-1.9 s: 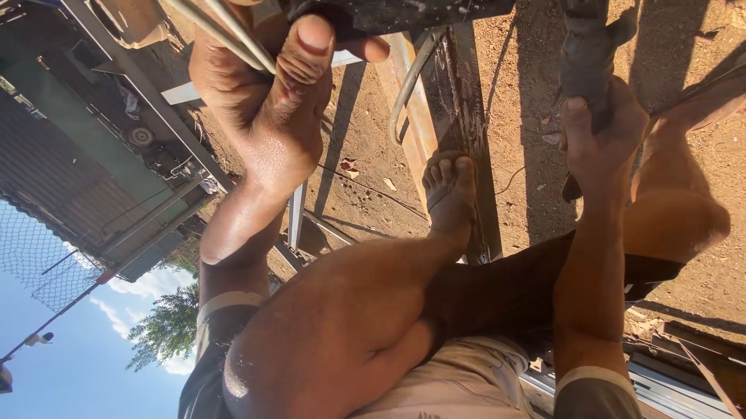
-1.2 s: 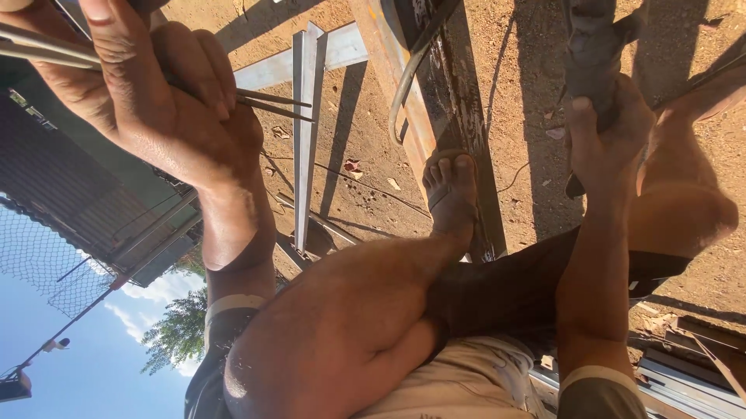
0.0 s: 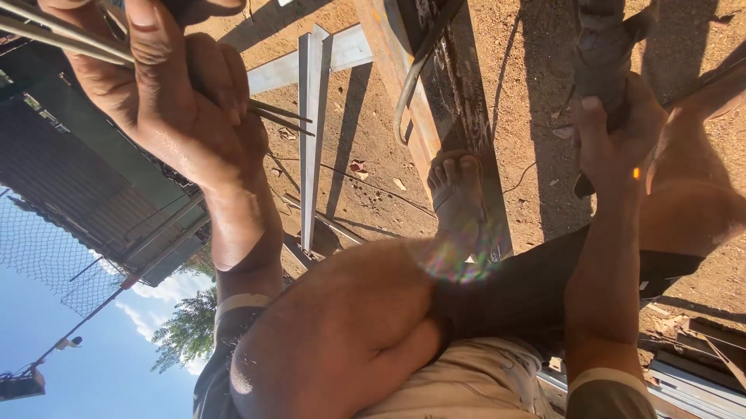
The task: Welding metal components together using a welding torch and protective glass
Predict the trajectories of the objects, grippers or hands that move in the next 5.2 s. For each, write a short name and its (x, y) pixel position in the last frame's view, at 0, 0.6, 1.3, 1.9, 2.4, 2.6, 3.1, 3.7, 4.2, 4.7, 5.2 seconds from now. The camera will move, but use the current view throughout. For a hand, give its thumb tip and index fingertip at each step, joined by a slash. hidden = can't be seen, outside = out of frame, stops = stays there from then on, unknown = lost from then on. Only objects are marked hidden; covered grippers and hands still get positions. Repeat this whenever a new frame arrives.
dark rectangular welding glass: (184, 7) (315, 11) (319, 20) (237, 15) (398, 30) (257, 21) (235, 16) (375, 10) outside (401, 9) outside
pair of spare welding rods: (126, 61) (219, 65) (229, 57) (171, 52) (265, 62) (188, 48) (169, 52) (254, 57) (124, 46) (281, 60) (146, 46)
wrapped welding electrode holder: (603, 61) (589, 58) (592, 60) (586, 63) (588, 61) (599, 63) (584, 61) (582, 60) (587, 61) (581, 57) (592, 64)
left hand: (147, 7)/outside (251, 26)/outside (273, 21)/outside (205, 20)/outside (315, 38)/(309, 47) (223, 13)/outside (201, 18)/outside (301, 32)/outside (147, 3)/outside (334, 50)/(303, 17) outside
right hand: (588, 90)/(585, 102) (576, 91)/(578, 102) (579, 91)/(582, 80) (571, 94)/(576, 101) (572, 91)/(582, 103) (583, 90)/(589, 110) (570, 93)/(578, 105) (570, 94)/(584, 113) (573, 94)/(581, 105) (567, 92)/(578, 107) (579, 93)/(585, 105)

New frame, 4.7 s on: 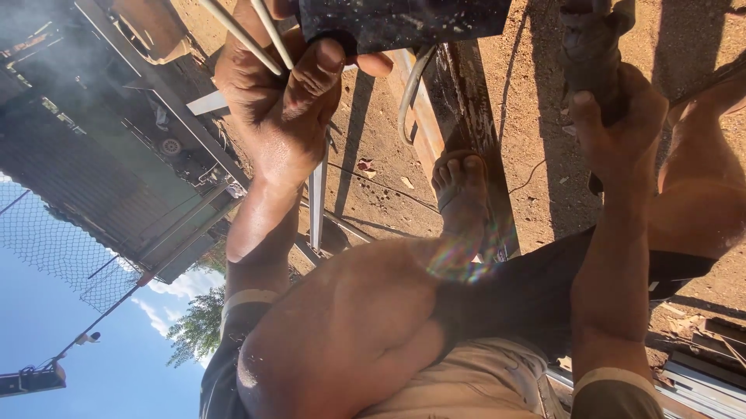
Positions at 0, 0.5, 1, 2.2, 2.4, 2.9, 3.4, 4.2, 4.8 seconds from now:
dark rectangular welding glass: (402, 16) (192, 7) (291, 14) (249, 13) (375, 24) (228, 15) (246, 19) (249, 14) (371, 22)
pair of spare welding rods: (282, 70) (150, 60) (229, 68) (203, 62) (268, 71) (182, 61) (198, 64) (200, 57) (262, 64)
wrapped welding electrode holder: (592, 55) (604, 62) (592, 61) (588, 62) (590, 62) (604, 66) (591, 65) (599, 65) (587, 64)
left hand: (336, 57)/(303, 27) (169, 11)/outside (262, 37)/outside (229, 23)/outside (303, 47)/(290, 12) (207, 16)/outside (223, 26)/outside (234, 22)/outside (306, 48)/(276, 9)

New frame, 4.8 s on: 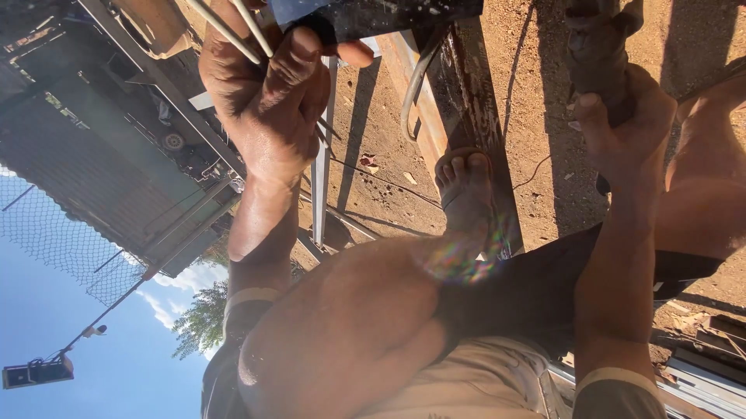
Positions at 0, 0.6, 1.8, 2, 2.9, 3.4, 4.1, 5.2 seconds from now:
dark rectangular welding glass: (375, 14) (350, 11) (356, 12) (223, 10) (390, 22) (218, 8) (384, 19) (360, 24)
pair of spare welding rods: (263, 58) (244, 50) (249, 51) (172, 49) (276, 62) (175, 49) (289, 58) (281, 72)
left hand: (308, 41)/(278, 0) (287, 29)/(253, 3) (291, 32)/outside (197, 19)/outside (322, 46)/outside (200, 25)/outside (334, 46)/outside (317, 48)/(305, 16)

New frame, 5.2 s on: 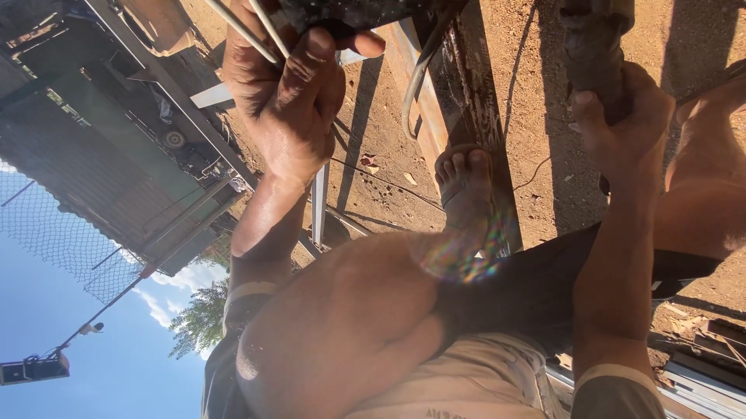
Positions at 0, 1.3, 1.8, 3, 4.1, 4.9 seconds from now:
dark rectangular welding glass: (361, 12) (403, 13) (374, 9) (353, 0) (395, 12) outside
pair of spare welding rods: (281, 59) (300, 60) (275, 55) (260, 45) (284, 55) (256, 48)
wrapped welding electrode holder: (594, 55) (587, 56) (587, 58) (576, 57) stops
left hand: (318, 36)/(306, 3) (350, 46)/(331, 13) (323, 34)/(311, 33) (310, 28)/(294, 6) (339, 51)/(318, 10) (298, 43)/outside
right hand: (580, 92)/(593, 103) (574, 91)/(586, 100) (574, 94)/(591, 90) (570, 95)/(584, 86) (560, 91)/(581, 100) (564, 89)/(581, 93)

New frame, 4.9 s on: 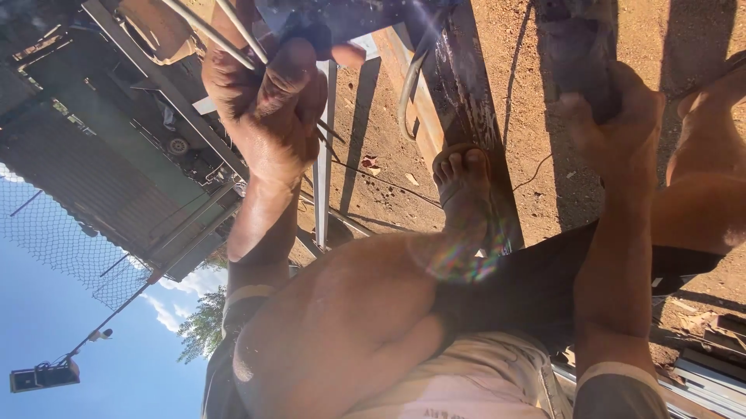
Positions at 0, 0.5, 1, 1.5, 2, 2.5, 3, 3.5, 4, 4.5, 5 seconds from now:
dark rectangular welding glass: (356, 14) (356, 15) (258, 16) (397, 25) (209, 14) (400, 32) (211, 15) (368, 24) (377, 22) (241, 13) (383, 30)
pair of spare welding rods: (259, 64) (259, 65) (211, 68) (289, 65) (169, 47) (288, 65) (171, 54) (264, 66) (270, 61) (194, 66) (275, 75)
left hand: (299, 57)/(258, 12) (307, 47)/outside (249, 41)/(206, 1) (342, 62)/(319, 15) (196, 29)/(196, 26) (343, 63)/(328, 21) (200, 27)/(194, 18) (312, 57)/(289, 17) (326, 53)/outside (225, 45)/outside (330, 74)/(309, 51)
right hand: (565, 91)/(582, 94) (569, 93)/(588, 85) (570, 96)/(592, 109) (566, 96)/(586, 96) (571, 96)/(591, 101) (567, 98)/(587, 107) (576, 103)/(596, 102) (567, 102)/(589, 106) (558, 94)/(580, 95) (558, 98)/(580, 103) (557, 101)/(576, 93)

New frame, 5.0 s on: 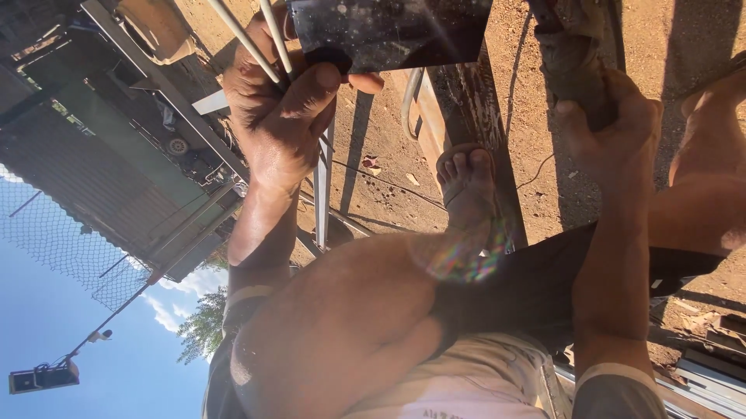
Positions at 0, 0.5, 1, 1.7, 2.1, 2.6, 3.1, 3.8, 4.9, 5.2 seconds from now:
dark rectangular welding glass: (392, 31) (203, 16) (400, 36) (290, 18) (276, 20) (395, 40) (210, 17) (403, 46) (402, 45) (357, 23)
pair of spare welding rods: (283, 77) (166, 66) (290, 75) (219, 75) (213, 79) (290, 83) (177, 78) (295, 88) (293, 84) (255, 83)
left hand: (338, 75)/(317, 53) (196, 37)/outside (348, 75)/(317, 62) (259, 54)/outside (245, 56)/outside (344, 82)/(307, 81) (202, 52)/outside (350, 89)/(314, 82) (349, 85)/(317, 57) (301, 67)/(274, 47)
right hand: (563, 102)/(581, 93) (572, 98)/(588, 106) (564, 100)/(588, 104) (572, 104)/(591, 111) (561, 103)/(587, 114) (565, 106)/(581, 98) (564, 101)/(587, 107) (558, 102)/(583, 101) (551, 103)/(578, 87) (562, 106)/(582, 73)

